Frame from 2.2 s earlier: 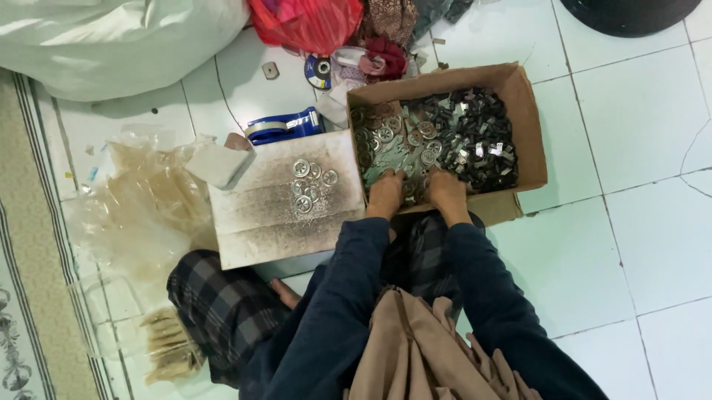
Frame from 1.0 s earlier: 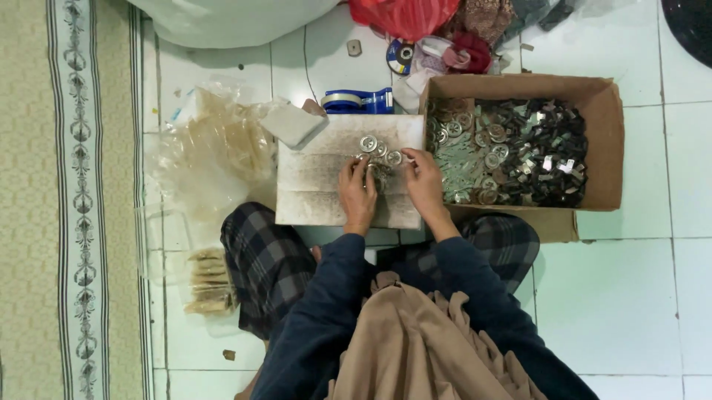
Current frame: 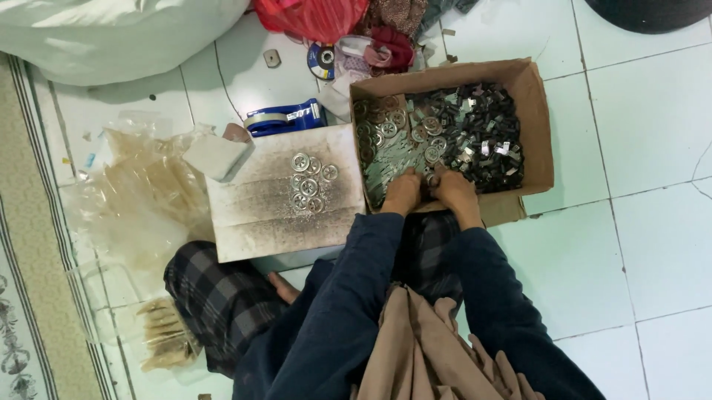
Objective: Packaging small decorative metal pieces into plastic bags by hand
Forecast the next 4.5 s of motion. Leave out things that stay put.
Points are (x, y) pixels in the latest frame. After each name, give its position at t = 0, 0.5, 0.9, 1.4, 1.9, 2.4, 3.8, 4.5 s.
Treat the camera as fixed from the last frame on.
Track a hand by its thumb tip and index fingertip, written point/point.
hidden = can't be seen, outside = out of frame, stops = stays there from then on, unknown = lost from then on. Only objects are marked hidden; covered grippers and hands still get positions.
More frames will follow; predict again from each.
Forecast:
small clear plastic bag: hidden hidden hidden hidden hidden (167, 264) (187, 264) (151, 312)
round silver metal piece: hidden (432, 176) (434, 174) (356, 194) (319, 202) (315, 217) stops
left hand: (414, 188)/(418, 181) (403, 170)/(403, 166) (404, 182)/(405, 176) (323, 207)/(323, 202) (256, 237)/(259, 224) (148, 274)/(137, 264) (210, 276)/(209, 272) (32, 397)/(36, 393)
right hand: (437, 191)/(434, 185) (436, 171)/(434, 167) (439, 172)/(438, 167) (362, 190)/(360, 184) (317, 201)/(312, 195) (181, 275)/(173, 270) (207, 252)/(214, 242) (211, 252)/(220, 247)

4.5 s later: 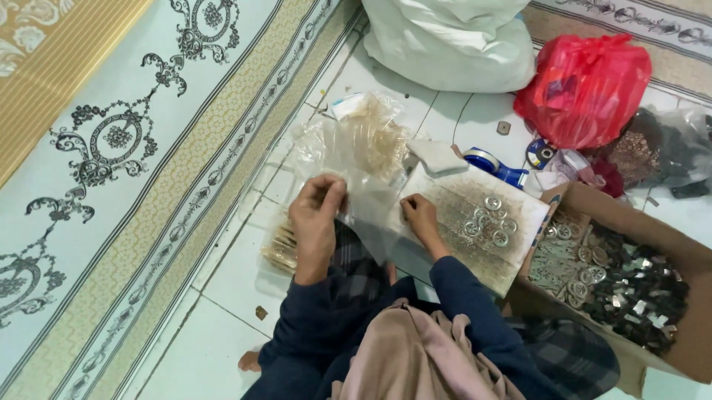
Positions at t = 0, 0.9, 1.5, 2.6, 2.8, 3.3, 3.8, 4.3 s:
small clear plastic bag: (369, 202) (223, 123) (422, 208) (457, 235) (462, 230) (476, 224) (481, 226) (461, 217)
round silver metal piece: (493, 202) (493, 202) (493, 202) (493, 202) (493, 202) (509, 203) (494, 208) hidden
left hand: (342, 183)/(342, 182) (208, 129)/(212, 132) (441, 217)/(440, 211) (456, 229)/(459, 216) (463, 222)/(464, 210) (478, 219)/(480, 206) (477, 219)/(482, 205) (471, 200)/(483, 190)
right hand: (401, 202)/(402, 204) (411, 203)/(413, 205) (442, 207)/(447, 206) (507, 202)/(511, 203) (499, 198)/(512, 200) (509, 208)/(525, 198) (488, 230)/(505, 206) (515, 224)/(518, 213)

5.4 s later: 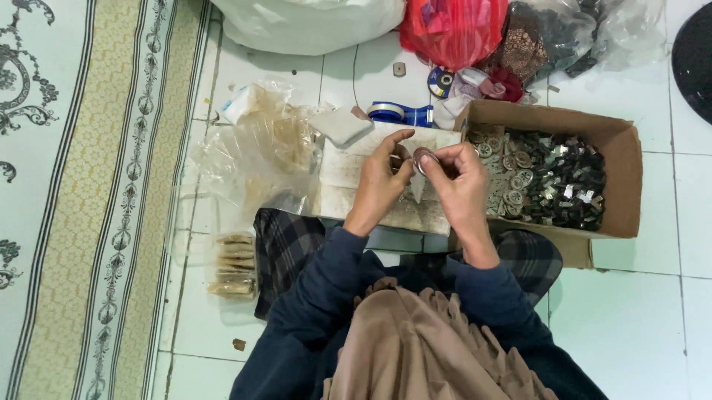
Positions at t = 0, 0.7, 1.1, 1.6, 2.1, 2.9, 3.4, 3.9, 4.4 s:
small clear plastic bag: (414, 169) (377, 165) (370, 172) (370, 171) (373, 171) (371, 171) (372, 168) (366, 174) (363, 169)
round silver metal piece: (394, 189) (394, 189) (394, 189) (394, 189) (394, 189) (415, 173) (362, 201) (358, 204) hidden
left hand: (409, 163)/(409, 131) (365, 155)/(368, 127) (358, 163)/(362, 139) (355, 165)/(361, 144) (358, 164)/(363, 141) (355, 160)/(361, 137) (349, 165)/(353, 143) stops
right hand: (422, 161)/(432, 160) (417, 158)/(417, 148) (403, 178)/(403, 165) (408, 155)/(416, 148) (407, 151)/(407, 144) (407, 175)/(419, 170) (413, 142)/(415, 134) (426, 168)/(434, 161) (369, 162)/(374, 146)

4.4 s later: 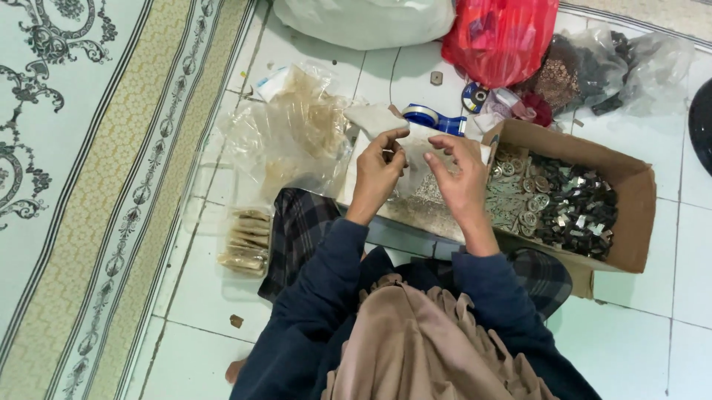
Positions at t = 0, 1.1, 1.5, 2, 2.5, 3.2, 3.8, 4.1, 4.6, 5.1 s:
small clear plastic bag: (412, 161) (420, 161) (429, 144) (421, 193) (420, 209) (417, 208) (427, 197) (426, 186) (426, 181) (427, 179)
left hand: (399, 154)/(405, 133) (406, 183)/(399, 175) (414, 161)/(411, 155) (397, 202)/(402, 198) (394, 208)/(411, 209) (439, 210)/(445, 183) (418, 213)/(427, 204) (414, 215)/(415, 198) (425, 200)/(428, 180) (414, 209)/(433, 193)
right hand: (421, 155)/(430, 140) (437, 161)/(466, 110) (437, 155)/(445, 146) (437, 220)/(432, 208) (439, 238)/(430, 227) (429, 249)/(420, 226) (437, 238)/(434, 230) (441, 203)/(437, 200) (441, 181)/(442, 182) (439, 182)/(456, 175)

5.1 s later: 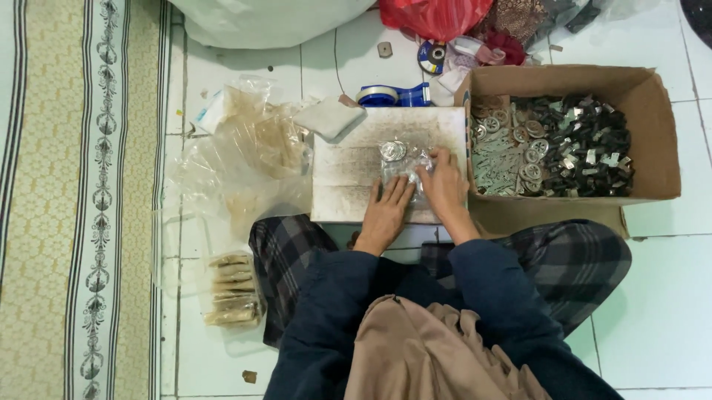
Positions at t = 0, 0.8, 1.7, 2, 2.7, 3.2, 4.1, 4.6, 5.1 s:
small clear plastic bag: (404, 169) (405, 164) (407, 159) (407, 157) (407, 154) (406, 153) (404, 150) stops
left hand: (400, 205)/(415, 183) (396, 185)/(397, 180) (396, 179)/(392, 177) (390, 176)/(394, 170) (392, 170)/(389, 171) (391, 172)/(398, 168) (387, 158)/(399, 155) stops
right hand: (418, 168)/(434, 154) (418, 183)/(422, 179) (424, 177)/(427, 175) (424, 176)/(425, 169) (425, 167)/(433, 168) (421, 172)/(423, 164) (419, 161)/(430, 158) (420, 88)/(414, 83) (413, 88)/(415, 88)

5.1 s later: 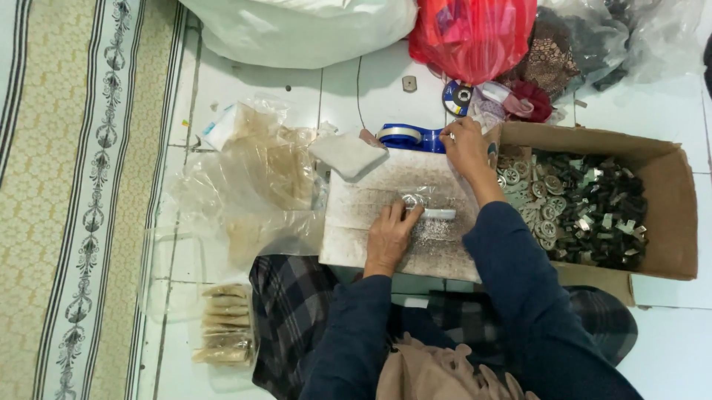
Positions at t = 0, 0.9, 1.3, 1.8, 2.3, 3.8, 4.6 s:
small clear plastic bag: (427, 206) (426, 202) (426, 202) (427, 204) (427, 206) (416, 208) (232, 338)
left hand: (410, 212)/(419, 209) (411, 211)/(418, 208) (410, 210)/(419, 207) (411, 210)/(418, 207) (411, 214)/(421, 209) (401, 223)/(404, 207) (217, 335)/(223, 327)
right hand: (441, 138)/(443, 137) (463, 130)/(463, 116) (454, 142)/(457, 128) (456, 142)/(461, 118) (443, 209)/(429, 172) (425, 222)/(422, 215) (251, 340)/(243, 329)

